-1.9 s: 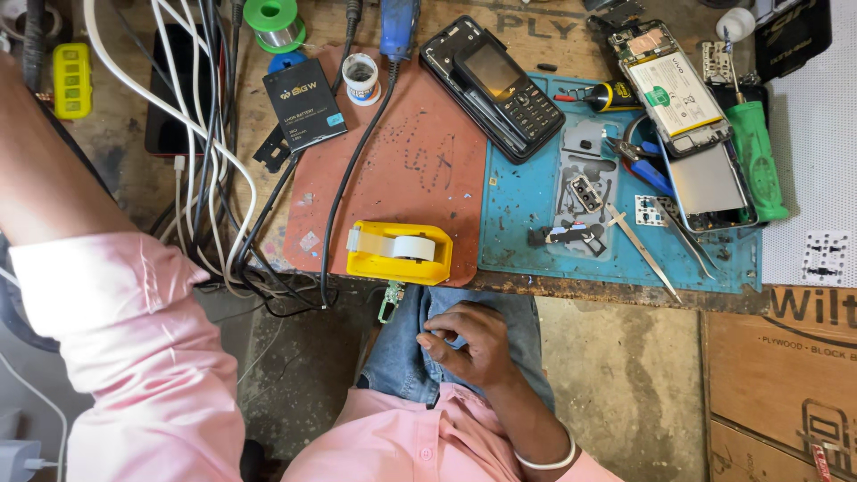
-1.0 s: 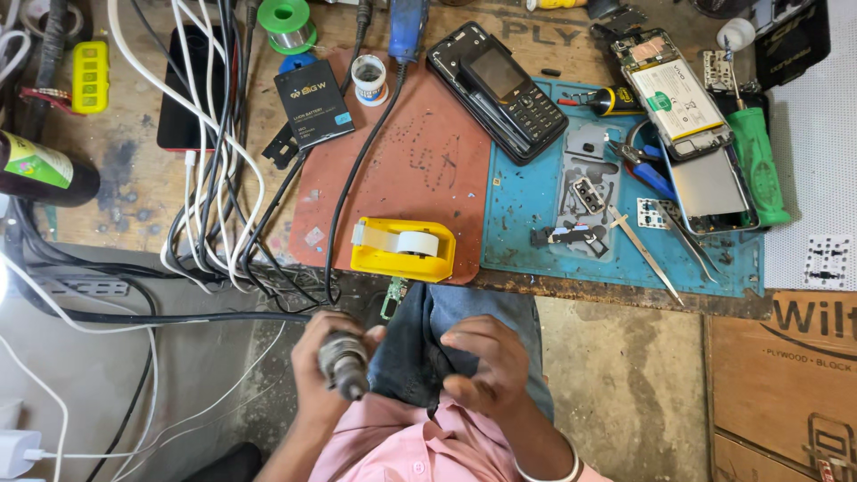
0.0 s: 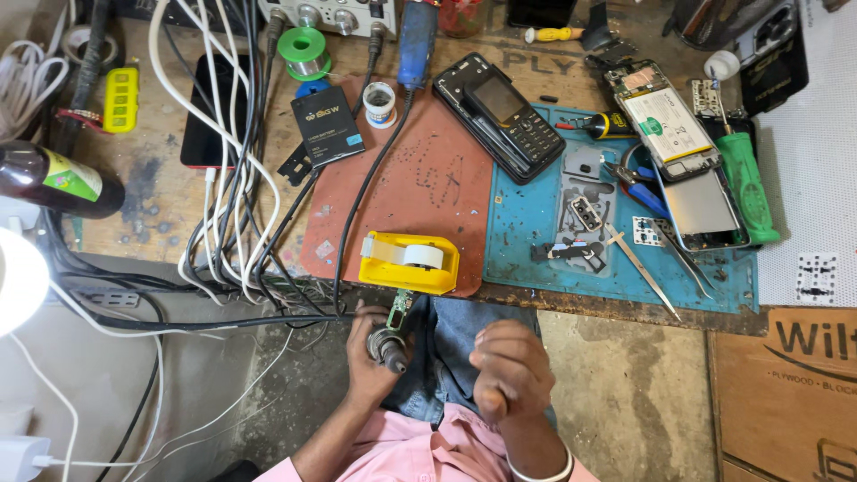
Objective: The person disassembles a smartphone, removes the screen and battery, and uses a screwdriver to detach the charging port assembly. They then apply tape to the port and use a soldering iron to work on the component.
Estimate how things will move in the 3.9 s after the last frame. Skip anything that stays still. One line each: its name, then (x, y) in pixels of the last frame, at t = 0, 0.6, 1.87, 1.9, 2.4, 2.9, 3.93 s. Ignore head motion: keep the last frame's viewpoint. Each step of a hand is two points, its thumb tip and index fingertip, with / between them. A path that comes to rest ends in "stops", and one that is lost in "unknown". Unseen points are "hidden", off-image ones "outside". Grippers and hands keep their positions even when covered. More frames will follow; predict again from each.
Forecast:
hot air gun with metal nozzle: (387, 348) (401, 315) (370, 343) (367, 341) (342, 335) (338, 319) (395, 287)
left hand: (412, 338)/(392, 327) (427, 305)/(403, 283) (398, 332)/(375, 316) (396, 331)/(373, 315) (375, 316)/(352, 304) (372, 303)/(351, 289) (426, 278)/(411, 261)
right hand: (491, 403)/(481, 356) (479, 357)/(473, 328) unknown

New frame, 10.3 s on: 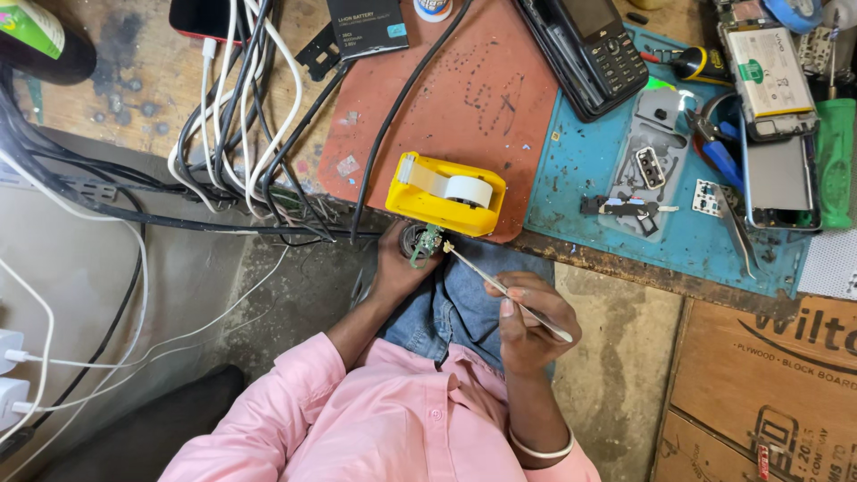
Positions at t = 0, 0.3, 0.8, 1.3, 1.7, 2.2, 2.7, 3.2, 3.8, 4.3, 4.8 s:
straight silver tweezers: (510, 295) (496, 289) (499, 285) (500, 288) stops
right hand: (510, 297)/(519, 290) (490, 290)/(498, 282) (496, 287)/(502, 281) (495, 292)/(504, 286) (498, 295)/(505, 289) (491, 295)/(496, 292) (489, 296)/(496, 292) (490, 292)/(497, 286) (499, 295)/(504, 287) (494, 293)/(497, 285) (495, 293)/(496, 288)

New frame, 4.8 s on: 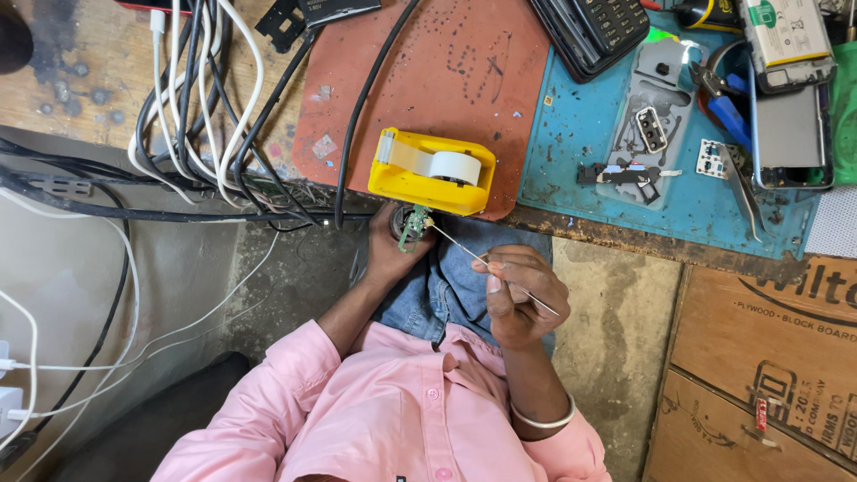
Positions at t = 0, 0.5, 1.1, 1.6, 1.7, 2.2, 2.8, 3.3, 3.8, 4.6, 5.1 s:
hot air gun with metal nozzle: (406, 221) (406, 221) (404, 221) (406, 222) (407, 223) (407, 223) (349, 234) (348, 255) (357, 252) (396, 243) (403, 233)
straight silver tweezers: (494, 269) (490, 268) (489, 274) (489, 271) (491, 271) (495, 275) (503, 279) (451, 257) (450, 259) (493, 271) (493, 261)
left hand: (438, 228)/(424, 198) (437, 225)/(424, 197) (438, 227)/(423, 198) (438, 229)/(424, 202) (438, 228)/(423, 202) (435, 231)/(424, 200) (384, 236)/(378, 214) (381, 258)/(379, 244) (385, 261)/(383, 246) (420, 255)/(412, 228) (431, 243)/(415, 213)
right hand: (494, 271)/(495, 265) (489, 270)/(491, 265) (490, 275)/(493, 270) (487, 271)/(489, 266) (490, 271)/(490, 265) (497, 275)/(499, 270) (506, 283)/(508, 277) (438, 260)/(437, 245) (438, 261)/(435, 249) (501, 282)/(500, 269) (500, 269)/(500, 256)

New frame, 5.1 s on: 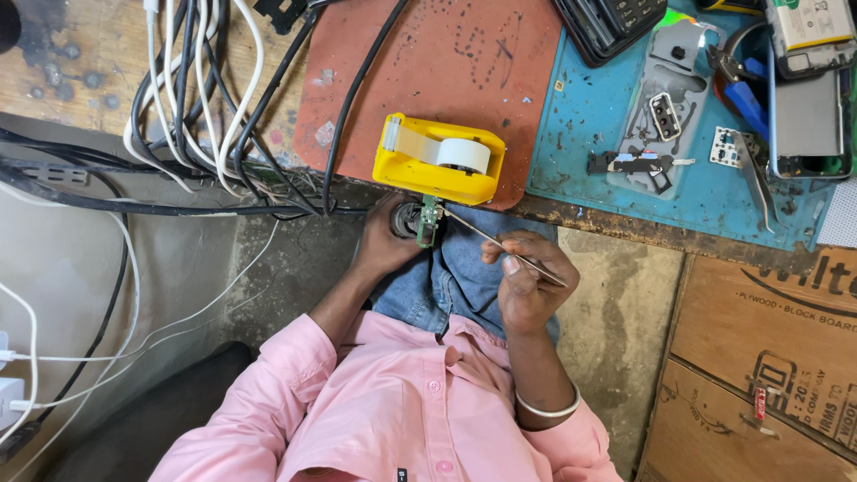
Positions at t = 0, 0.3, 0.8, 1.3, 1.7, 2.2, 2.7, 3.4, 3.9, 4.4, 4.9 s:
hot air gun with metal nozzle: (410, 221) (416, 214) (414, 212) (413, 213) (413, 212) (413, 214) (412, 214) (411, 215) (409, 215) (392, 224) (372, 230)
straight silver tweezers: (505, 249) (501, 252) (500, 252) (501, 253) (500, 253) (500, 253) (506, 253) (502, 263) (505, 262) (504, 261) (474, 258)
left hand: (438, 231)/(421, 200) (444, 225)/(427, 187) (444, 221)/(433, 184) (443, 225)/(428, 186) (444, 224)/(432, 185) (445, 227)/(433, 190) (442, 226)/(429, 192) (440, 228)/(430, 190) (435, 228)/(426, 190) (420, 231)/(409, 212) (397, 237)/(390, 218)
right hand: (512, 258)/(511, 244) (503, 260)/(503, 248) (500, 259)/(500, 248) (502, 261)/(502, 249) (501, 260)/(502, 248) (500, 260)/(501, 248) (512, 261)/(512, 250) (503, 275)/(502, 261) (508, 281)/(505, 260) (506, 267)/(504, 259) (473, 265)/(472, 255)

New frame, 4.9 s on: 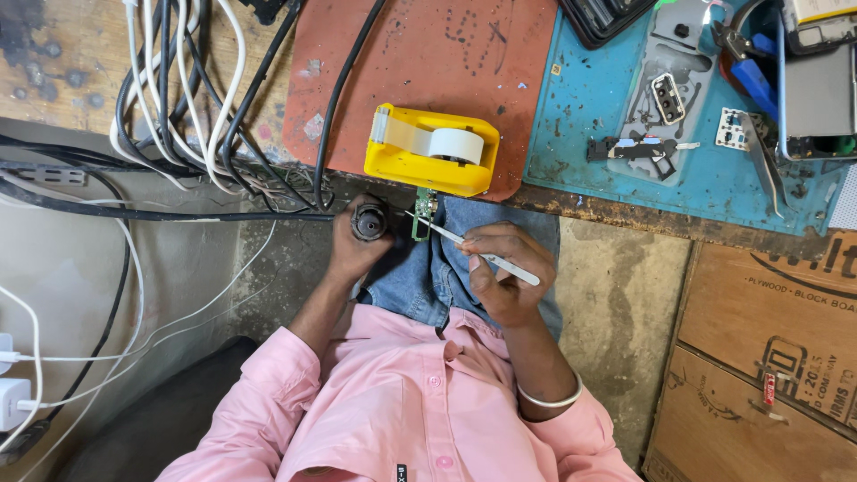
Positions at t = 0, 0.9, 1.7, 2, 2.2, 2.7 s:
hot air gun with metal nozzle: (370, 222) (409, 210) (409, 208) (409, 209) (407, 208) (402, 203)
straight silver tweezers: (473, 248) (513, 262) (505, 259) (506, 258) (504, 257) (497, 250)
left hand: (396, 228)/(388, 210) (437, 224)/(426, 186) (440, 220)/(429, 184) (440, 222)/(428, 183) (438, 221)/(427, 184) (435, 210)/(422, 176)
right hand: (472, 255)/(470, 244) (516, 275)/(518, 261) (507, 266)/(507, 254) (508, 267)/(509, 255) (508, 267)/(508, 256) (501, 258)/(498, 248)

